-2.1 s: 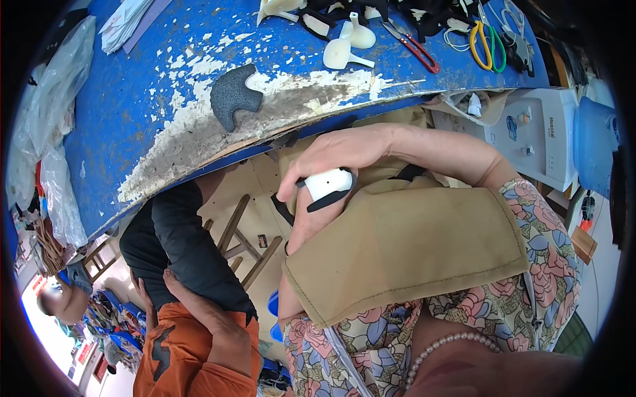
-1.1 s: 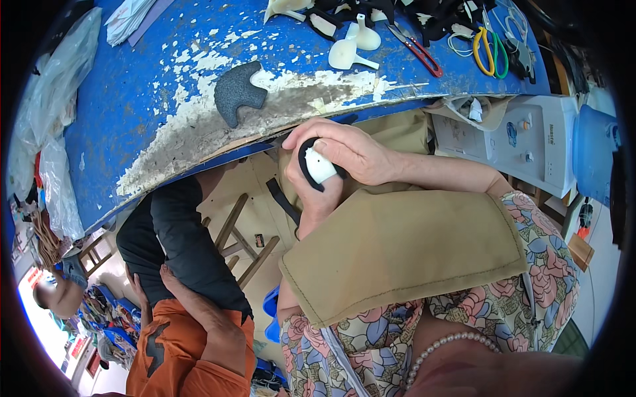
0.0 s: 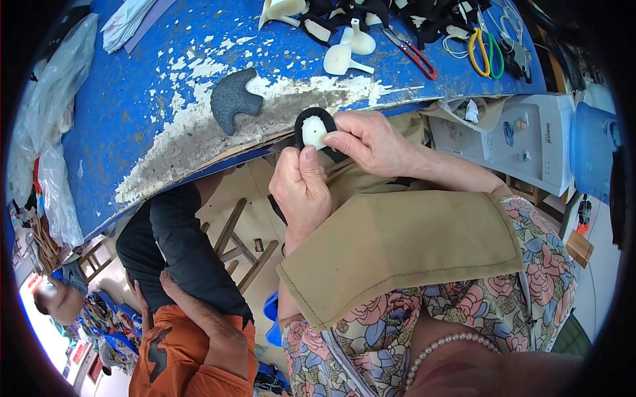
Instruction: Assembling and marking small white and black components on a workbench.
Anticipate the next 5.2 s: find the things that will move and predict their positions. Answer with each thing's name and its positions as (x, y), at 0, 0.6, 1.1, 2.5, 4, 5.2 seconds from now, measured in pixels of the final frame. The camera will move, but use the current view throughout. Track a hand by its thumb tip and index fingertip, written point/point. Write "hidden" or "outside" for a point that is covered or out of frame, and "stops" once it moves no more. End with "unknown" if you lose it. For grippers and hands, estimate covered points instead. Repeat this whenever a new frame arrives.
white plastic shoe heel: (339, 61) (339, 61) (339, 61) (338, 59) (300, 131) (294, 133)
dark fabric heel cover: (234, 98) (234, 98) (233, 94) (284, 145) (270, 144) (274, 140)
left hand: (306, 146)/(309, 168) (279, 137)/(273, 134) (225, 109)/(220, 112) (271, 156)/(266, 116) (264, 141)/(278, 102) (285, 150)/(297, 133)
right hand: (326, 140)/(341, 139) (377, 35)/(366, 37) (292, 116)/(287, 116) (356, 69)/(349, 44) (308, 141)/(298, 123) (308, 145)/(298, 128)

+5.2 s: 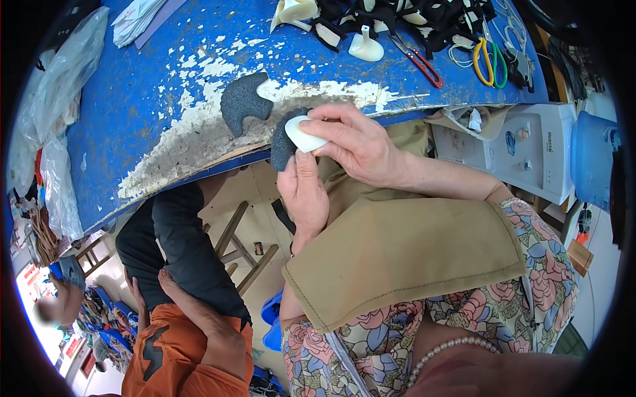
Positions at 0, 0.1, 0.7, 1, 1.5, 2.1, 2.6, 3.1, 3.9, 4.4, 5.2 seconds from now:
white plastic shoe heel: (305, 134) (302, 136) (341, 169) (335, 167) (342, 177) (321, 175) (311, 187) (309, 184) (311, 175) (320, 164) (321, 165)
dark fabric heel cover: (287, 138) (284, 139) (324, 156) (344, 173) (351, 183) (321, 167) (317, 181) (309, 173) (320, 168) (333, 170) (324, 177)
left hand: (295, 151)/(307, 134) (297, 150)/(306, 137) (325, 173)/(317, 165) (311, 180)/(308, 172) (319, 171)/(352, 189) (340, 190)/(313, 137) (320, 203)/(298, 162) (334, 192)/(297, 167) (327, 180)/(301, 159) (321, 178)/(312, 148) (335, 166)/(303, 138)
right hand: (318, 147)/(310, 129) (319, 153)/(309, 132) (334, 167)/(323, 153) (328, 156)/(323, 154) (336, 166)/(324, 163) (326, 176)/(323, 161) (328, 184)/(317, 168) (340, 199)/(329, 185) (338, 182)/(324, 143) (340, 156)/(318, 168) (331, 172)/(319, 146)

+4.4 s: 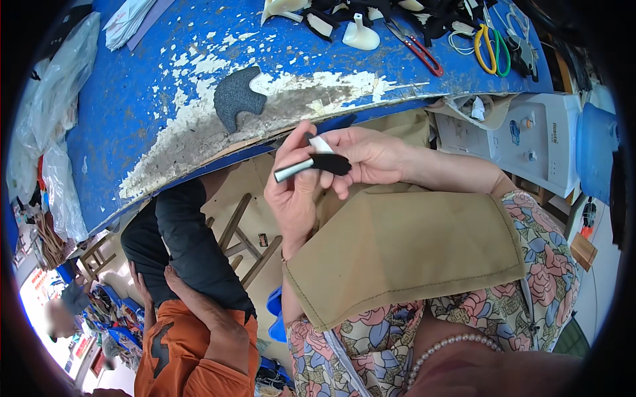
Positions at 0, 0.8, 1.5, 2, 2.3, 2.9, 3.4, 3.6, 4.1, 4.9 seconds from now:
white plastic shoe heel: (316, 157) (317, 158) (314, 175) (305, 164) (322, 172) (340, 179) (342, 189) (344, 192) (320, 179) (332, 181)
dark fabric heel cover: (329, 163) (321, 170) (314, 184) (301, 173) (325, 175) (335, 190) (338, 200) (339, 203) (311, 178) (325, 181)
left hand: (317, 172)/(308, 141) (331, 159)/(298, 131) (321, 168)/(311, 150) (304, 162)/(298, 145) (335, 170)/(329, 165) (317, 179)/(331, 165) (333, 186)/(345, 172) (333, 187)/(343, 175) (287, 182)/(300, 153) (302, 180)/(302, 167)
right hand: (335, 149)/(314, 161) (328, 165)/(315, 139) (329, 166)/(320, 157) (328, 155)/(333, 148) (322, 184)/(304, 168) (313, 155)/(308, 159) (322, 172)/(318, 177) (312, 165)/(316, 182) (332, 192)/(315, 169) (337, 183)/(325, 168)

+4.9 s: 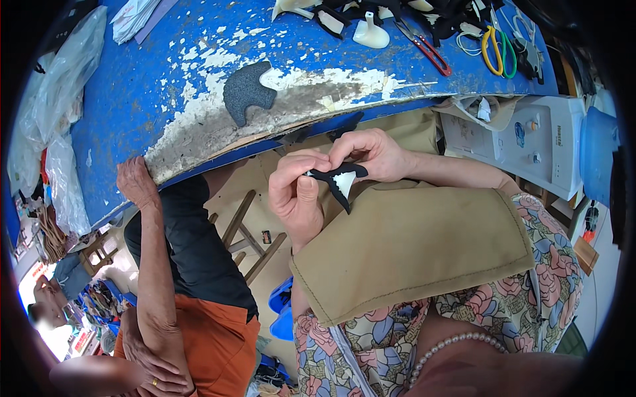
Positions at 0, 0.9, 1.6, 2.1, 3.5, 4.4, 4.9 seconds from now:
white plastic shoe heel: (340, 180) (323, 172) (319, 172) (322, 179) (334, 169) (317, 147) (319, 136)
dark fabric heel cover: (333, 180) (320, 166) (326, 163) (334, 172) (330, 165) (338, 142) (330, 124)
left hand: (312, 178)/(311, 165) (315, 168)/(315, 150) (307, 171)/(311, 160) (309, 172)/(315, 161) (310, 156)/(309, 140) (314, 158)/(310, 147) (313, 145)/(309, 133)
right hand: (345, 182)/(333, 167) (334, 178)/(319, 159) (339, 169)/(331, 154) (343, 196)/(332, 170) (345, 177)/(344, 167) (344, 116)/(321, 131) (340, 135)/(318, 126)

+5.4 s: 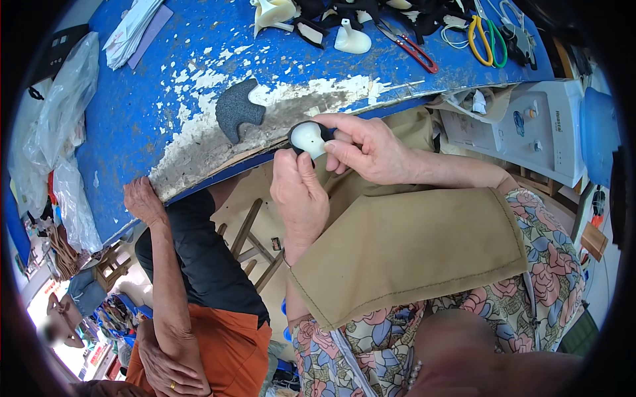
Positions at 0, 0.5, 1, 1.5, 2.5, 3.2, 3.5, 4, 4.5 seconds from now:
white plastic shoe heel: (310, 140) (318, 160) (351, 194) (323, 179) (340, 163) (344, 182) (341, 157) hidden hidden
dark fabric heel cover: (320, 131) (329, 150) (360, 207) (335, 187) (346, 180) (350, 191) (347, 165) hidden hidden
left hand: (305, 155)/(306, 162) (330, 167)/(317, 142) (146, 182)/(149, 186) (201, 170)/(207, 173) (364, 182)/(349, 156) (321, 178)/(329, 170) (318, 158)/(320, 142) (255, 149)/(253, 140) (259, 157)/(260, 147)
right hand: (330, 145)/(313, 119) (336, 156)/(312, 132) (323, 186)/(314, 212) (304, 166)/(305, 193) (371, 165)/(370, 161) (352, 165)/(353, 167) (354, 142)/(354, 141) (290, 103)/(286, 99) (263, 112)/(267, 106)

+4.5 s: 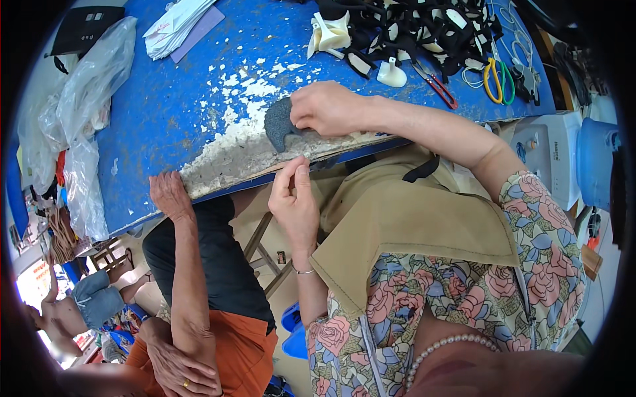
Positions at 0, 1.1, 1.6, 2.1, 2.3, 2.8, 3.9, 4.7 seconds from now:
white plastic shoe heel: (392, 74) (392, 74) (392, 74) (395, 83) (390, 103) (396, 92) (333, 143) (338, 140)
dark fabric heel cover: (280, 121) (365, 97) (332, 137) (324, 142) (325, 142) (320, 143) (306, 148) (307, 150)
left hand: (299, 167)/(299, 158) (276, 122)/(273, 121) (322, 138)/(332, 120) (309, 144)/(316, 121) (310, 141)/(317, 118) (301, 144)/(309, 119) (298, 149)/(310, 116) (294, 150)/(306, 118)
right hand: (304, 126)/(308, 121) (394, 90)/(390, 93) (379, 124)/(375, 118) (404, 104)/(400, 93) (410, 111)/(405, 82) (412, 107)/(400, 77) (336, 151)/(326, 135) (341, 152)/(331, 130)

